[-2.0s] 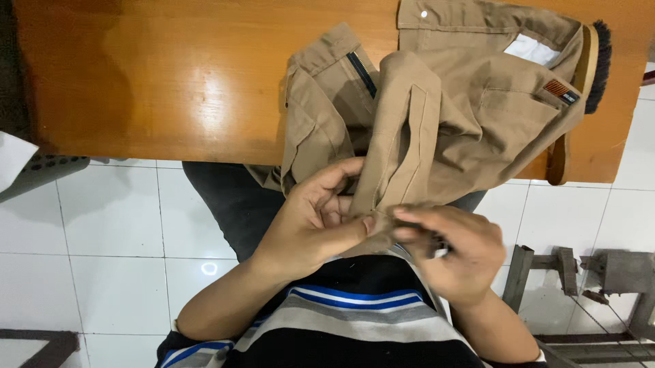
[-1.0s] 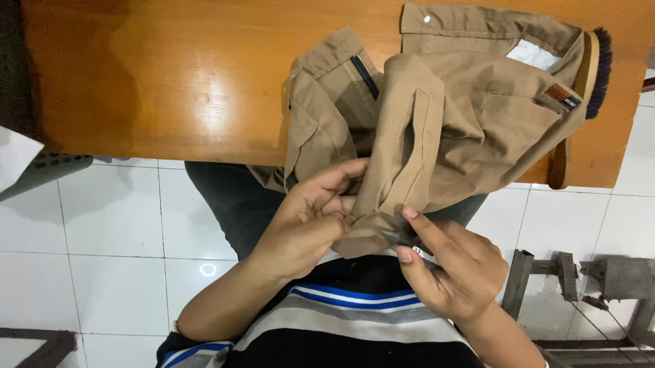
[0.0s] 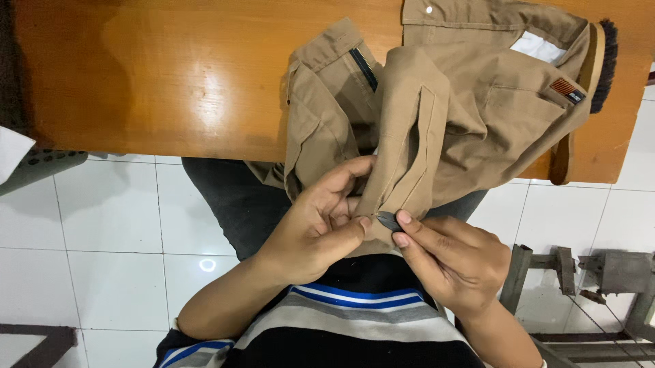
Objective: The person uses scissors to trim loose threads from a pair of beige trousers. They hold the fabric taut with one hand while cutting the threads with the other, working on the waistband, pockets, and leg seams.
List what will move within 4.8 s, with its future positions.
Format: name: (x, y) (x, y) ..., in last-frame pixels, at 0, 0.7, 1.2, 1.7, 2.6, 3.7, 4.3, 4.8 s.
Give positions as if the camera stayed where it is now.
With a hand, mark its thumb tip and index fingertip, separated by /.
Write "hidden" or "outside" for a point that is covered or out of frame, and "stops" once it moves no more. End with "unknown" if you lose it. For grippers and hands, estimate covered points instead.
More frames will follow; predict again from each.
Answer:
beige trousers: (438, 119) (436, 118) (437, 119) (431, 121) (420, 133) (351, 124) (411, 26) outside
black thread snips: (394, 224) (394, 222) (429, 243) (424, 199) (501, 176) (512, 148) hidden hidden
left hand: (374, 220)/(389, 162) (371, 218)/(386, 163) (334, 219)/(383, 189) (349, 236)/(394, 165) (264, 115)/(270, 111) (234, 155)/(146, 142) outside outside
right hand: (398, 230)/(403, 217) (397, 230)/(403, 213) (375, 241)/(400, 211) (399, 190)/(415, 187) (493, 161)/(480, 143) (493, 125)/(492, 148) outside outside

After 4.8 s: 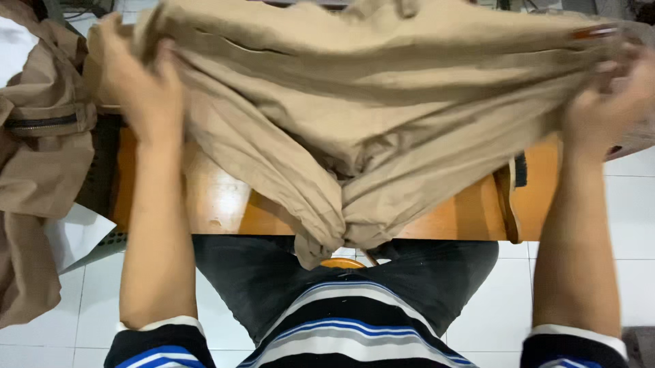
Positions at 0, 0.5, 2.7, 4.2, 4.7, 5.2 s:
beige trousers: (353, 112) (341, 140) (363, 172) stops
black thread snips: hidden (443, 223) (499, 205) (441, 241) (574, 259) (412, 236)
left hand: (163, 39)/(115, 15) (297, 217)/(303, 205) (188, 200)/(197, 191) (360, 213)/(362, 216) (346, 199)/(351, 199) (346, 199)/(356, 196)
right hand: (619, 64)/(618, 48) (437, 212)/(435, 217) (466, 204)/(491, 221) (402, 215)/(430, 248) (544, 264)/(543, 273) (399, 227)/(410, 238)

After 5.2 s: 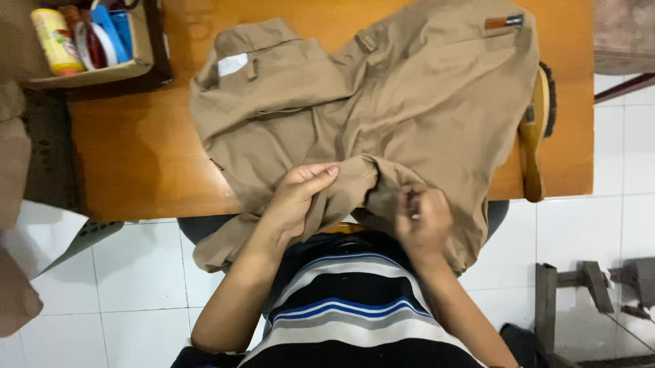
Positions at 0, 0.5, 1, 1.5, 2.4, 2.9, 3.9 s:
beige trousers: (358, 133) (361, 156) (362, 153) (378, 114) (394, 115) (386, 129) (402, 137)
black thread snips: (414, 208) (538, 240) (438, 179) (461, 79) (404, 136) (415, 191) (424, 272)
left hand: (337, 172)/(349, 167) (349, 266)/(356, 255) (230, 144)/(214, 142) (246, 158)/(234, 140) (324, 225)/(316, 199) (291, 159)/(250, 114) (330, 179)/(334, 137)
right hand: (400, 199)/(412, 210) (506, 217)/(519, 238) (409, 173)/(444, 160) (446, 80)/(464, 77) (353, 135)/(390, 147) (373, 184)/(401, 204) (365, 228)/(405, 262)

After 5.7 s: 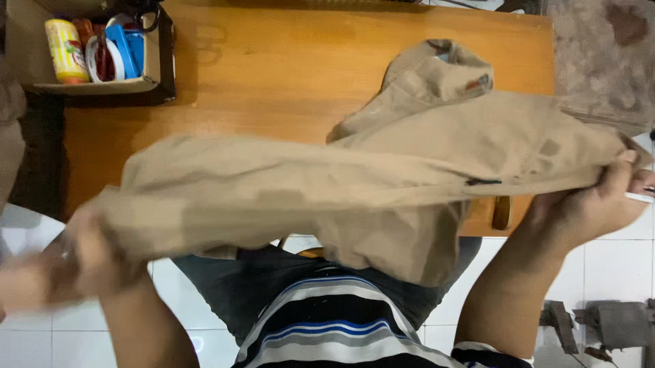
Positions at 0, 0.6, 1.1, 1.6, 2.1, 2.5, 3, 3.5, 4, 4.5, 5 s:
beige trousers: (394, 174) (390, 174) (375, 183) (386, 176) (387, 172) (369, 171) (359, 176) (344, 178) (332, 184) (360, 189) (371, 188)
black thread snips: (642, 193) (546, 234) hidden hidden hidden (430, 205) (358, 235) (282, 266) (312, 265) (334, 246) (327, 254)
left hand: (102, 214)/(122, 221) (190, 221)/(178, 201) (137, 260)/(126, 258) (185, 224)/(163, 200) (134, 249)/(90, 243) (140, 273)/(113, 259) (161, 279)/(101, 253) (162, 279)/(100, 257) (138, 311)/(87, 277) (216, 283)/(101, 298) (292, 257)/(289, 242)
right hand: (618, 154)/(620, 182) (534, 195)/(553, 208) (527, 162)/(524, 176) unknown

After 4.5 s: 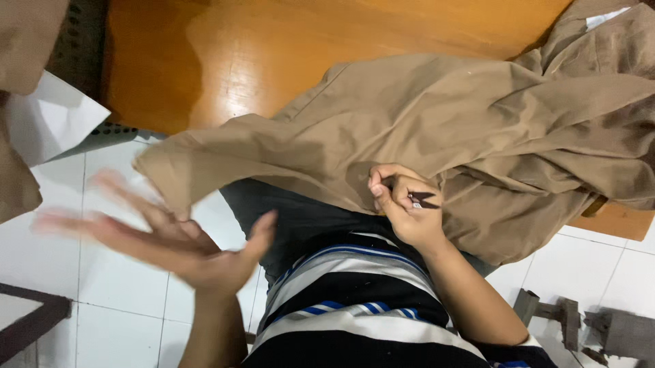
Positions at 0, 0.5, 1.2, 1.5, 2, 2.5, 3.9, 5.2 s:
beige trousers: (476, 138) (469, 142) (464, 148) (460, 152) (464, 150) (463, 149) (484, 144) (489, 150)
black thread snips: (421, 200) (402, 208) (420, 245) (401, 251) (395, 245) (385, 244) (567, 186) (492, 258)
left hand: (277, 215)/(158, 206) (348, 203)/(347, 186) (352, 236)/(349, 227) (363, 238)/(361, 228) (360, 230)/(365, 238) (361, 230)/(364, 242) (336, 235)/(351, 212) (318, 231)/(334, 230)
right hand: (378, 188)/(410, 211) (371, 191)/(402, 214) (425, 260)/(407, 230) (393, 257)/(399, 233) (394, 251)/(399, 232) (385, 248)/(390, 229) (524, 171)/(531, 171) (439, 225)/(437, 215)

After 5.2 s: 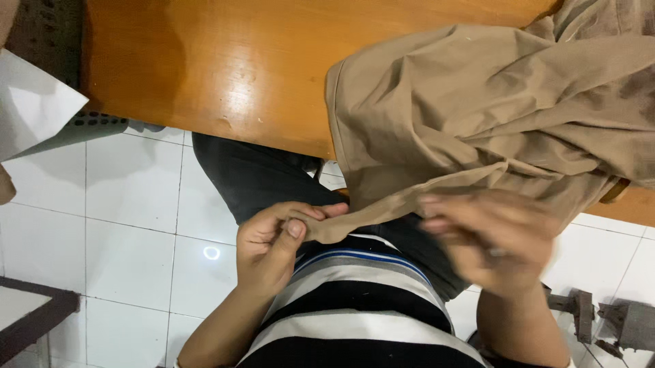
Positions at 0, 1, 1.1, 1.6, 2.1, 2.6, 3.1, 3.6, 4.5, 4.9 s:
beige trousers: (491, 128) (487, 125) (487, 124) (494, 117) (496, 123) (508, 116) (511, 110) (538, 124) (598, 172) (654, 172)
black thread snips: (495, 250) (418, 189) (415, 205) (596, 107) (452, 245) (475, 219) (473, 220) (492, 232) (526, 293) (599, 307)
left hand: (301, 223)/(319, 221) (341, 194)/(370, 176) (340, 191)/(370, 172) (355, 219)/(329, 238) (381, 222)/(386, 198) (382, 219)/(393, 195) (409, 233)/(415, 201) (417, 236)/(406, 219) (459, 291)/(466, 286) (524, 308)/(530, 289)
right hand: (435, 214)/(433, 203) (376, 195)/(387, 190) (378, 221)/(385, 199) (600, 85)/(554, 134) (389, 255)/(436, 239) (430, 211)/(455, 230) (419, 219)/(447, 235) (435, 221)/(473, 237) (461, 280)/(507, 299) (545, 281)/(574, 315)

